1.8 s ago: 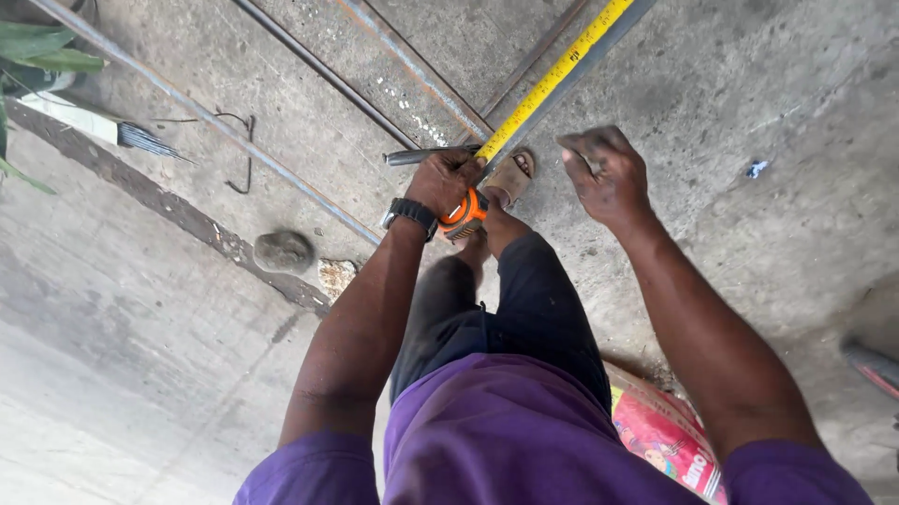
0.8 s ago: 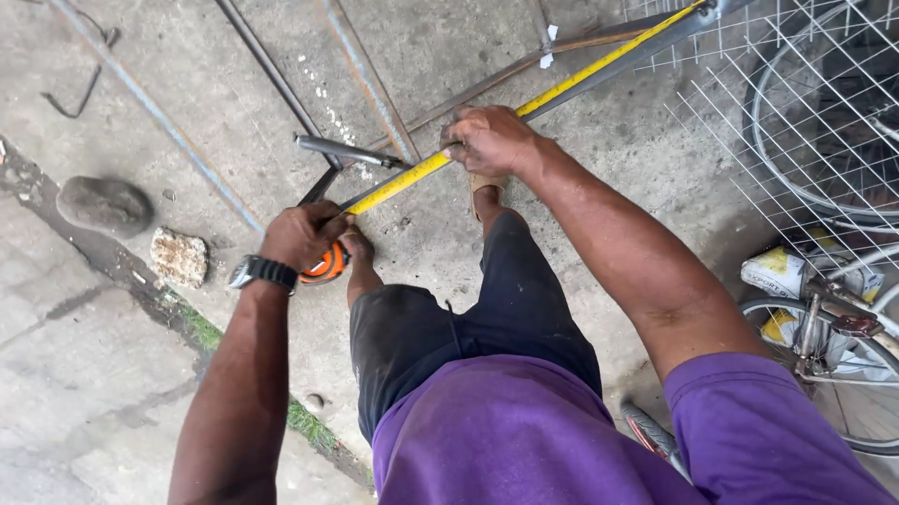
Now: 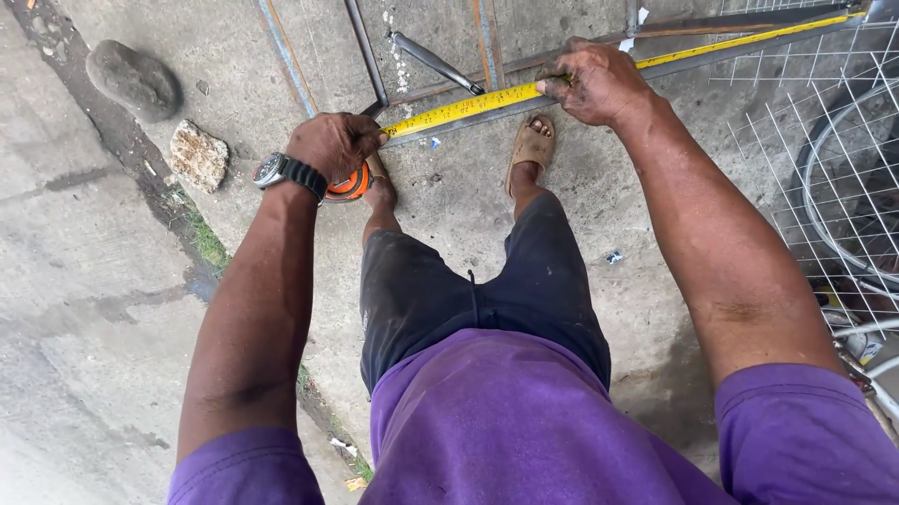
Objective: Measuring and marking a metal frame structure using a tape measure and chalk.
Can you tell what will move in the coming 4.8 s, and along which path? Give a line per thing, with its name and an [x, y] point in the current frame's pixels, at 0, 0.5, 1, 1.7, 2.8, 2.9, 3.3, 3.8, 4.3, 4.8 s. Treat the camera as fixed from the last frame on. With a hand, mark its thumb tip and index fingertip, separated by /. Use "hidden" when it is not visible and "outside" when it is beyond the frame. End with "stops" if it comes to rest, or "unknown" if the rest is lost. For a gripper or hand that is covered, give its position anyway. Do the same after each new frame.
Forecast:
small white-tipped chalk marker: hidden hidden hidden hidden [596, 312] [591, 306] [584, 289] [581, 265] [541, 226] [494, 154]
right hand: [538, 89]/[555, 71] [529, 93]/[537, 80] [530, 94]/[537, 81] [542, 88]/[550, 72] [586, 313]/[595, 299] [589, 302]/[596, 293] [577, 288]/[582, 280] [576, 264]/[582, 256] [532, 229]/[537, 221] [489, 159]/[488, 148]

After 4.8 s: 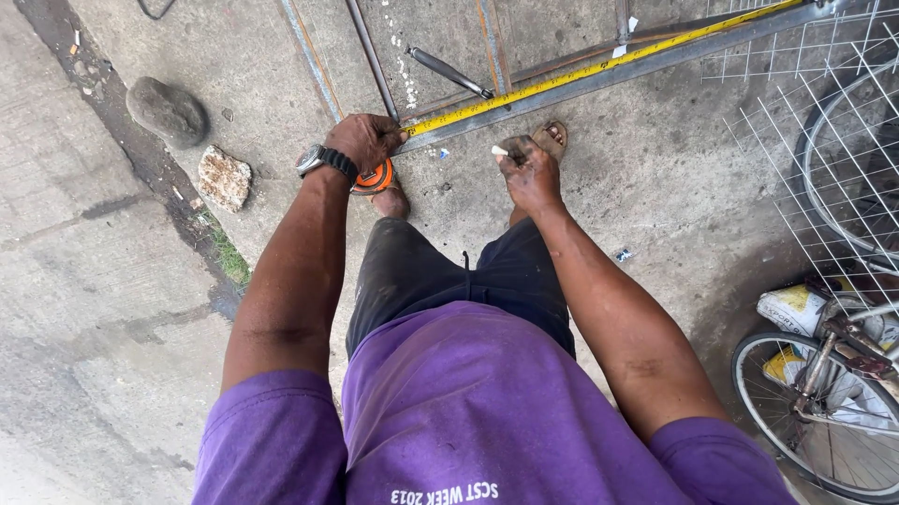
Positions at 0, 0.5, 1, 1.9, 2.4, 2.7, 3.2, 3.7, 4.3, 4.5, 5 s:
orange tape measure with yellow blade: [371, 177] [371, 176] [370, 175] [372, 175] [373, 176] [372, 177] [371, 180] [383, 263] [494, 291] [497, 277] [470, 268]
small white-tipped chalk marker: [501, 153] [490, 130] [495, 133] [489, 127] [487, 122] [486, 123] [547, 161] [602, 195] [738, 191] [714, 204] [700, 199]
left hand: [399, 138]/[394, 152] [400, 139]/[396, 150] [399, 141]/[396, 151] [399, 140]/[395, 150] [399, 137]/[396, 149] [400, 138]/[395, 149] [400, 144]/[399, 144] [414, 229]/[413, 235] [520, 250]/[515, 261] [523, 233]/[517, 245] [498, 228]/[494, 238]
right hand: [497, 159]/[496, 148] [490, 134]/[489, 125] [494, 137]/[492, 126] [490, 131]/[489, 120] [486, 126]/[484, 118] [486, 126]/[486, 118] [526, 181]/[521, 177] [597, 192]/[596, 179] [721, 187]/[723, 177] [697, 202]/[700, 191] [687, 197]/[685, 186]

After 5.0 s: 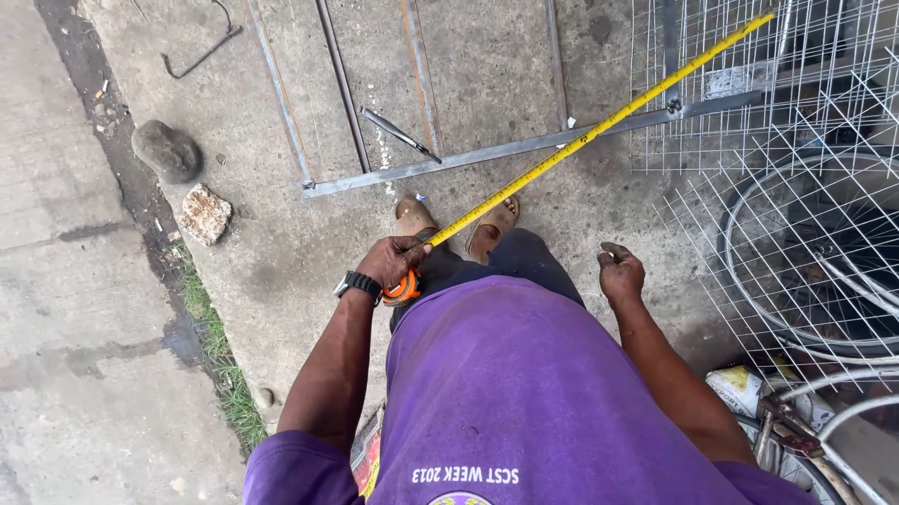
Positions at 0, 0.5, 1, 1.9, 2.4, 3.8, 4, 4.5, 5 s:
orange tape measure with yellow blade: [400, 286] [351, 276] [334, 218] [323, 215] [326, 211] [337, 211] stops
small white-tipped chalk marker: [612, 255] [577, 244] [582, 305] [590, 298] [583, 302] [535, 258] [540, 269] stops
left hand: [427, 254]/[424, 263] [381, 243]/[380, 241] [366, 188]/[360, 193] [354, 182]/[347, 193] [357, 180]/[352, 185] [365, 182]/[363, 181] stops
right hand: [601, 253]/[601, 245] [567, 248]/[570, 234] [575, 302]/[578, 294] [583, 294]/[586, 287] [576, 297]/[579, 290] [529, 257]/[529, 250] [533, 269]/[533, 261] stops

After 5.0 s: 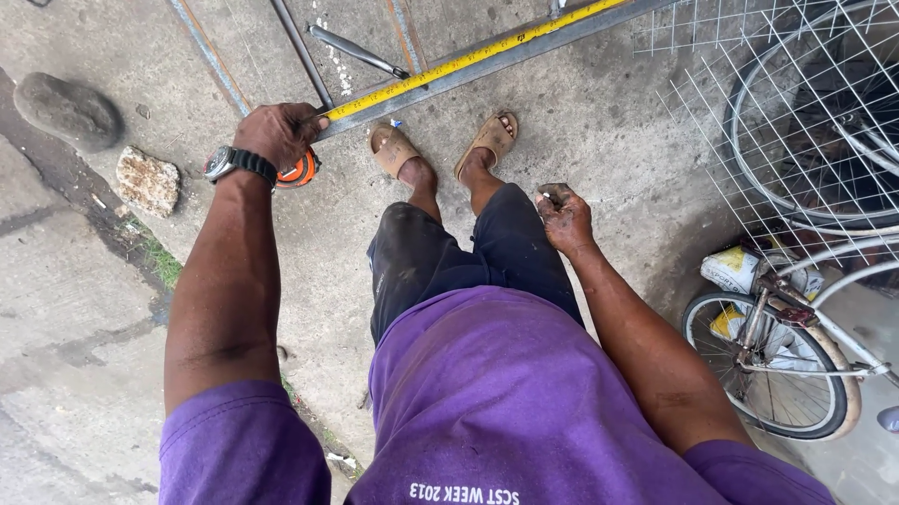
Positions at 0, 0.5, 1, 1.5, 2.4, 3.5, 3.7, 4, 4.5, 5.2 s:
small white-tipped chalk marker: [548, 196] [512, 162] [434, 119] [402, 107] [393, 101] [535, 252] [541, 255] [504, 207] [473, 193] [410, 109]
left hand: [325, 124]/[320, 130] [329, 115]/[315, 133] [328, 114]/[314, 124] [326, 113]/[310, 123] [325, 117]/[312, 124] [324, 114]/[313, 125] [326, 114]/[316, 120] [327, 118]/[318, 122] [324, 115]/[322, 110] [323, 111]/[318, 112]
right hand: [540, 198]/[538, 190] [503, 166]/[512, 155] [433, 124]/[429, 111] [405, 107]/[401, 99] [403, 103]/[395, 99] [536, 254]/[535, 246] [540, 256]/[541, 250] [504, 210]/[506, 202] [474, 194]/[473, 191] [413, 110]/[411, 103]

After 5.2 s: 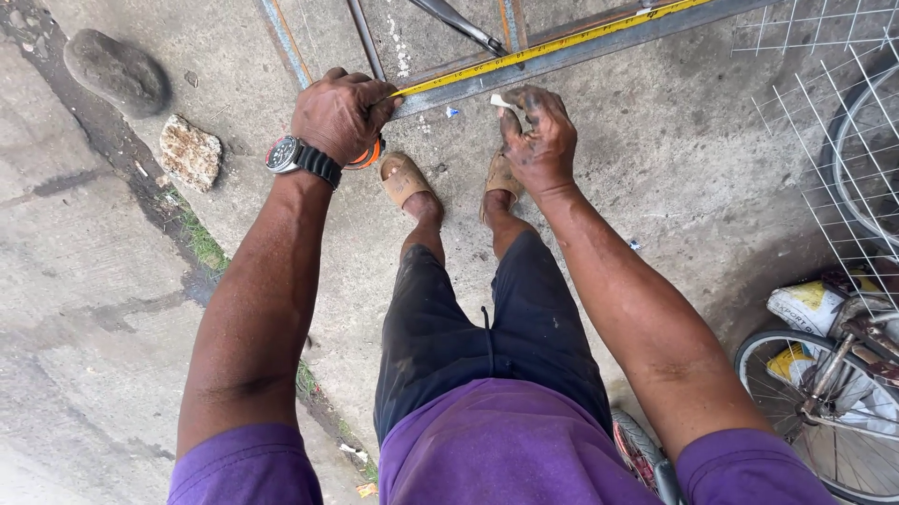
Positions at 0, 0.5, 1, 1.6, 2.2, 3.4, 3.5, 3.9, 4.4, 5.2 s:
small white-tipped chalk marker: [503, 102] [490, 86] [485, 83] [537, 223] [594, 262] stops
right hand: [507, 104]/[506, 95] [499, 92]/[494, 79] [495, 85]/[492, 77] [538, 226]/[541, 215] [595, 264]/[596, 253] [600, 266]/[600, 258] [600, 265]/[601, 258] stops

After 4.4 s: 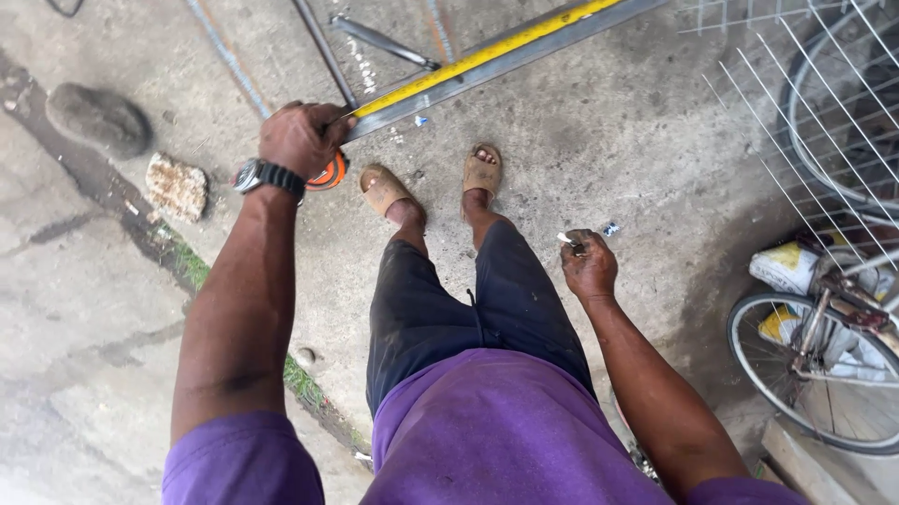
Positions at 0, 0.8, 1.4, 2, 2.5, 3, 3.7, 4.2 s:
orange tape measure with yellow blade: [327, 170] [333, 171] [328, 206] [484, 293] [557, 250] [743, 162] outside outside
left hand: [352, 121]/[346, 121] [359, 115]/[347, 124] [347, 151]/[347, 151] [497, 244]/[454, 188] [538, 181]/[529, 162] [477, 195]/[461, 186] [768, 119]/[724, 111] [642, 208]/[611, 215]
right hand: [567, 243]/[568, 238] [565, 244]/[566, 235] [568, 241]/[570, 234] [559, 229]/[547, 221] [577, 246]/[552, 235] [753, 161]/[740, 155] outside outside

